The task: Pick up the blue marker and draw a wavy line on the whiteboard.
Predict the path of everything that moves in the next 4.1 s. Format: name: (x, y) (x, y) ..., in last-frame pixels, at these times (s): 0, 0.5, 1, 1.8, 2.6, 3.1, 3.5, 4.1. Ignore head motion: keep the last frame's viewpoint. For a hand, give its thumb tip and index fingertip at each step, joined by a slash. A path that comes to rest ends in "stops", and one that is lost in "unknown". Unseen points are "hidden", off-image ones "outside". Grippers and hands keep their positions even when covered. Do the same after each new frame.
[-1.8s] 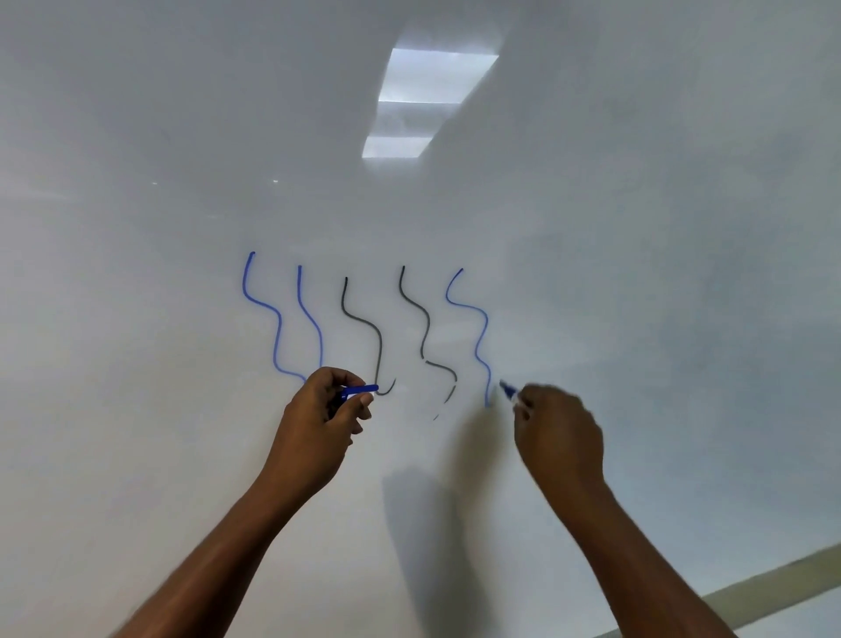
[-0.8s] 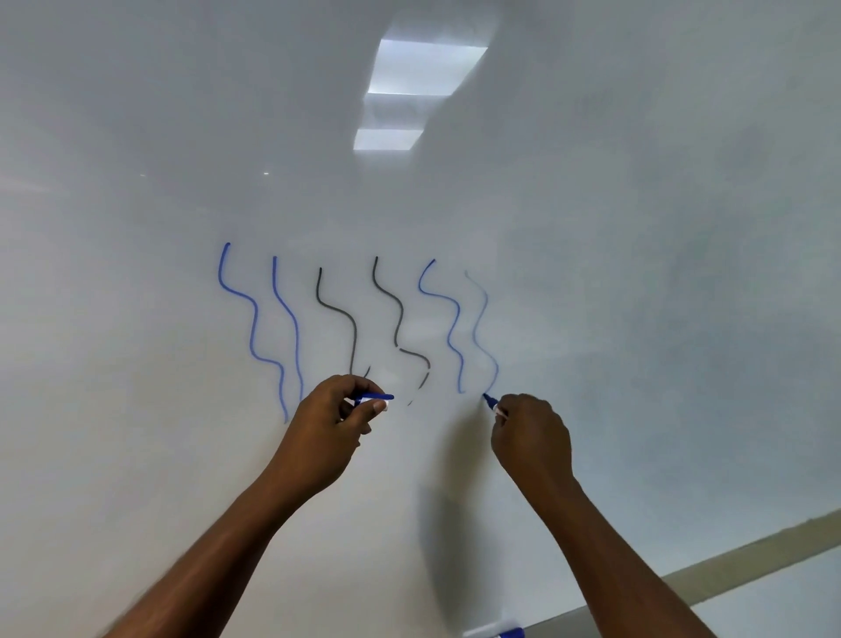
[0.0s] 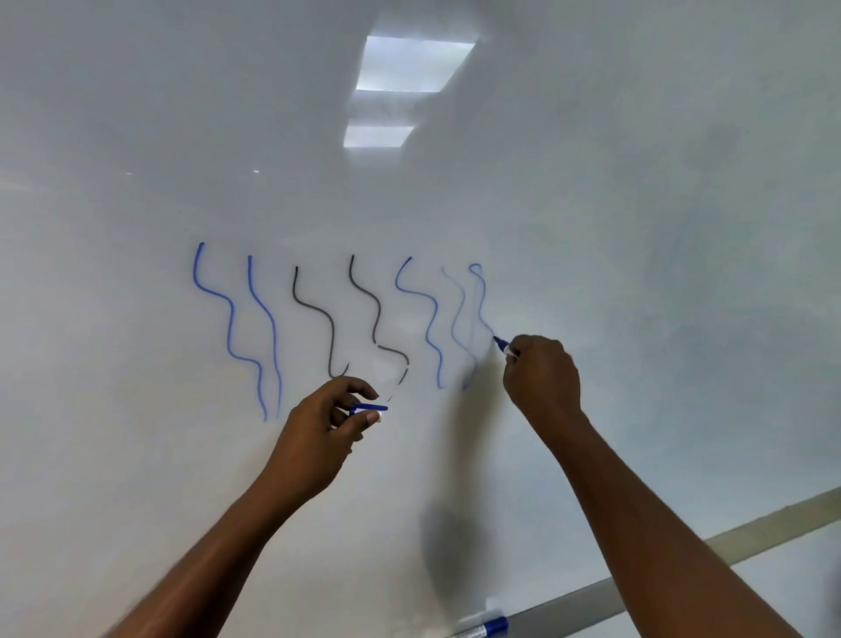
blue marker with red-printed label: (507, 349) (458, 435) (375, 466) (305, 491) outside outside outside outside
white marker cap with blue clip: (367, 410) (365, 413) (323, 450) (279, 484) outside outside outside hidden
left hand: (374, 412)/(376, 401) (363, 411)/(374, 408) (307, 444)/(329, 443) (264, 475)/(283, 480) outside outside outside outside
right hand: (522, 366)/(514, 374) (453, 434)/(463, 422) (372, 472)/(368, 462) (293, 490)/(305, 487) outside outside outside outside

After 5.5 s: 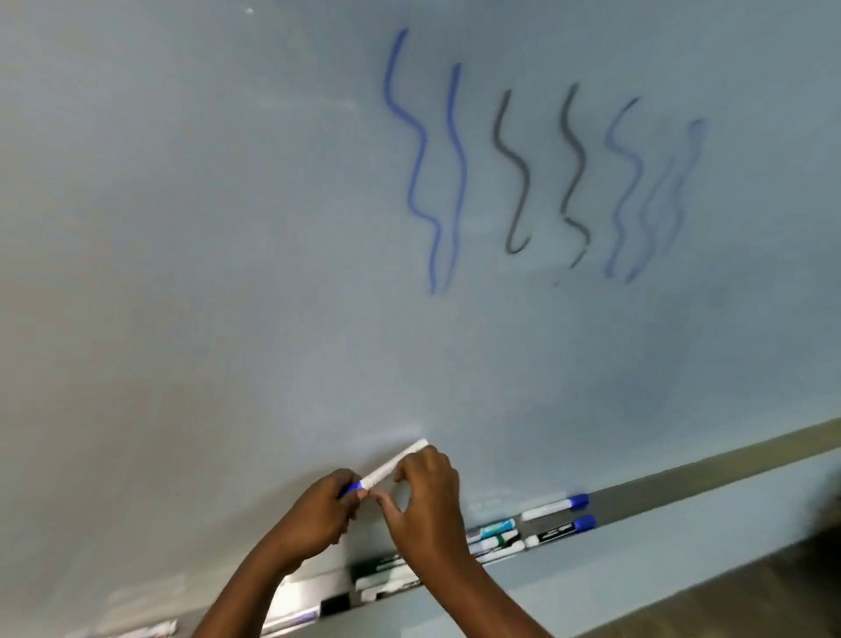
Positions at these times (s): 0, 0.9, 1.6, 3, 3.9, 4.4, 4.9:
blue marker with plain white barrel: (389, 467) (616, 383) (760, 210) (702, 242) (606, 360) (501, 412) (249, 554)
blue marker cap: (352, 488) (566, 399) (519, 287) (587, 330) (518, 373) (439, 444) outside
left hand: (360, 487)/(363, 503) (606, 397)/(602, 424) (544, 286)/(539, 307) (601, 339)/(616, 331) (531, 381)/(534, 371) (447, 457)/(454, 440) outside/(160, 637)
right hand: (372, 496)/(392, 488) (583, 373)/(616, 399) (761, 186)/(758, 190) (703, 234)/(707, 237) (598, 366)/(596, 370) (492, 424)/(491, 429) (214, 587)/(212, 606)

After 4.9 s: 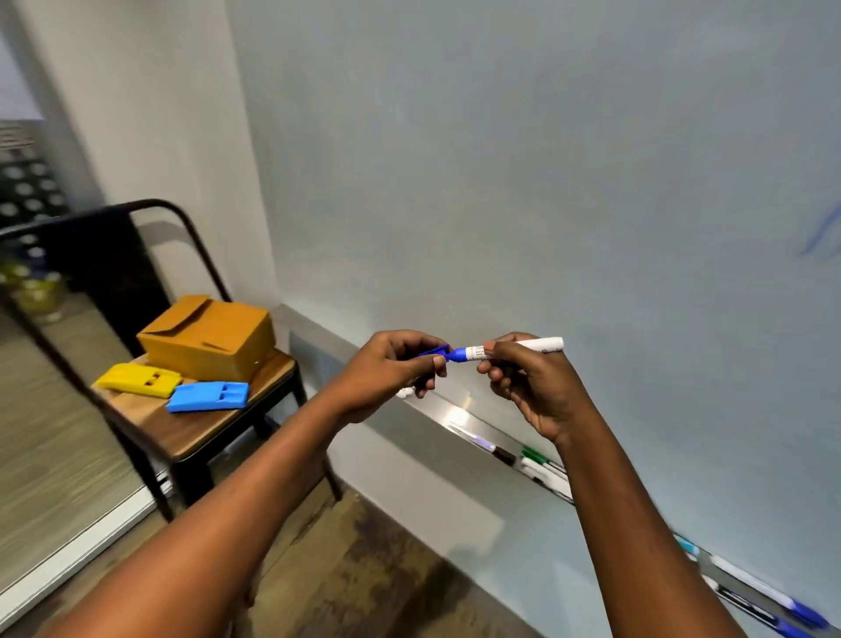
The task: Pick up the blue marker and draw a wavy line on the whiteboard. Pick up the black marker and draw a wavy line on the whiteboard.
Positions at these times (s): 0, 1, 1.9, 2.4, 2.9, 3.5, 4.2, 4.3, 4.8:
blue marker with plain white barrel: (506, 349) (151, 354) (79, 621) (112, 609) hidden hidden hidden hidden hidden
blue marker cap: (436, 353) (106, 372) (77, 621) hidden hidden hidden hidden hidden hidden
black marker with white barrel: (482, 443) (482, 443) (482, 443) (482, 443) (482, 443) (468, 442) (468, 445) (489, 428) hidden
left hand: (434, 363)/(445, 353) (100, 368)/(99, 378) (66, 602)/(58, 612) (101, 574)/(105, 587) (284, 514)/(285, 526) (444, 450)/(439, 458) (472, 392)/(470, 397) (485, 389)/(491, 393) (512, 409)/(521, 402)
right hand: (481, 350)/(480, 355) (121, 371)/(115, 368) (141, 551)/(142, 558) (200, 539)/(200, 553) (366, 511)/(366, 515) (499, 465)/(496, 464) (490, 441)/(491, 429) (500, 434)/(505, 422) (512, 463)/(521, 450)

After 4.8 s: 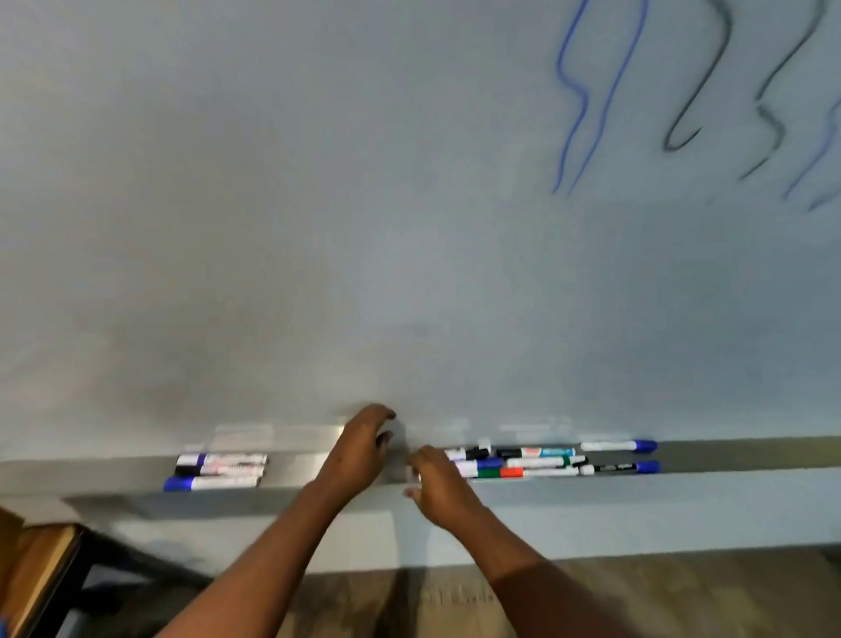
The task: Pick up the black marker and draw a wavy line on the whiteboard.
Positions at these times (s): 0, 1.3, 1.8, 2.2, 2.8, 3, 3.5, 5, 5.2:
black marker with white barrel: hidden (450, 374) (562, 288) (660, 220) (666, 183) outside outside (655, 231) (632, 240)
black marker cap: hidden hidden hidden (585, 227) (585, 192) hidden hidden (505, 208) (514, 226)
left hand: (381, 441)/(387, 426) (422, 395)/(437, 390) (556, 291)/(531, 308) (667, 216)/(611, 243) (707, 177)/(627, 211) (555, 123)/(490, 167) (453, 39)/(500, 4) (540, 227)/(561, 188) (549, 248)/(567, 212)
right hand: (408, 492)/(409, 470) (433, 389)/(447, 389) (564, 255)/(589, 285) (683, 176)/(712, 213) (693, 138)/(722, 171) outside outside (688, 219)/(698, 221) (676, 235)/(684, 237)

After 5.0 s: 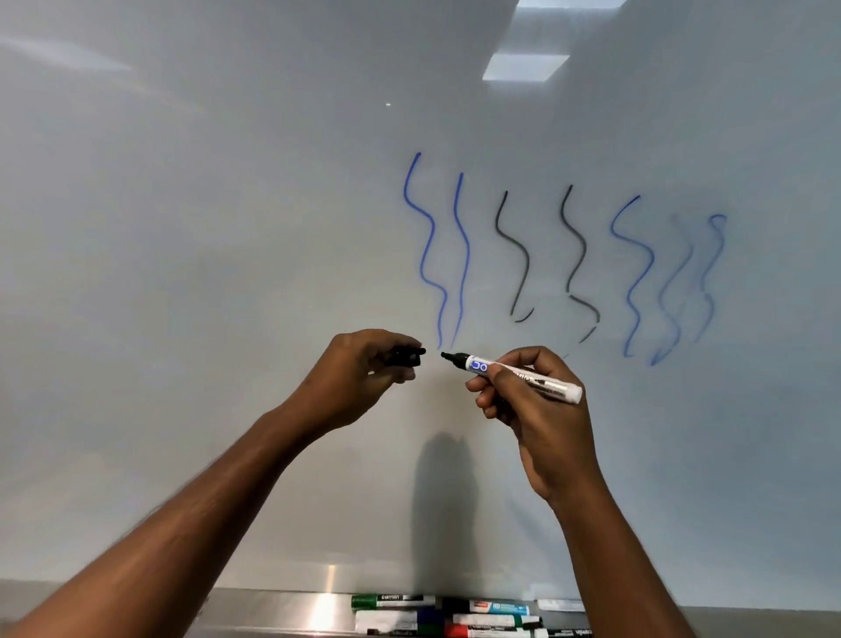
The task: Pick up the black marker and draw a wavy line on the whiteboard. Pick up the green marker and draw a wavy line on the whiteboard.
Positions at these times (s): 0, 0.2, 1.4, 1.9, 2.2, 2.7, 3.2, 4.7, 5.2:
black marker with white barrel: (515, 376) (504, 384) (268, 519) outside outside outside outside hidden hidden
black marker cap: (402, 357) (410, 371) (197, 557) hidden hidden hidden hidden hidden hidden
left hand: (406, 374)/(420, 347) (410, 389)/(422, 363) (173, 578)/(199, 542) outside outside outside outside outside outside
right hand: (488, 373)/(493, 375) (481, 384)/(485, 386) (230, 524)/(235, 536) outside outside outside outside outside (422, 619)/(405, 616)

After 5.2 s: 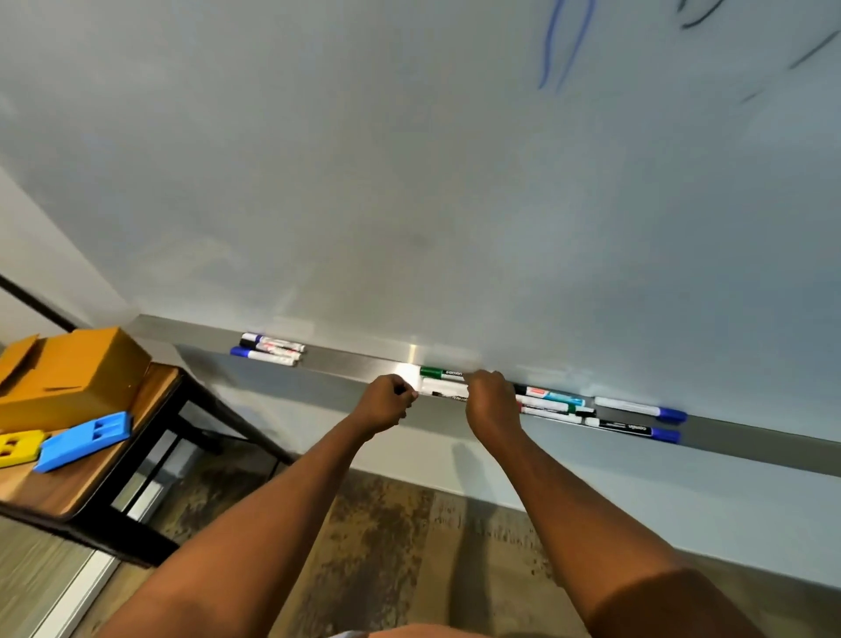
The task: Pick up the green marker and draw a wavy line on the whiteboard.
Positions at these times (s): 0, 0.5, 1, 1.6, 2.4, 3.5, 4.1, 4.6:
green marker with white barrel: (452, 376) (453, 378) (441, 358) (489, 303) (660, 1) outside outside (723, 129)
green marker cap: (431, 372) (432, 374) (421, 354) (465, 298) outside hidden outside outside
left hand: (413, 392)/(410, 400) (420, 365)/(416, 367) (403, 355)/(402, 335) (465, 293)/(460, 302) outside outside outside outside
right hand: (483, 388)/(468, 383) (482, 383)/(472, 378) (480, 403)/(469, 385) (464, 296)/(467, 288) outside outside outside (682, 122)/(690, 130)

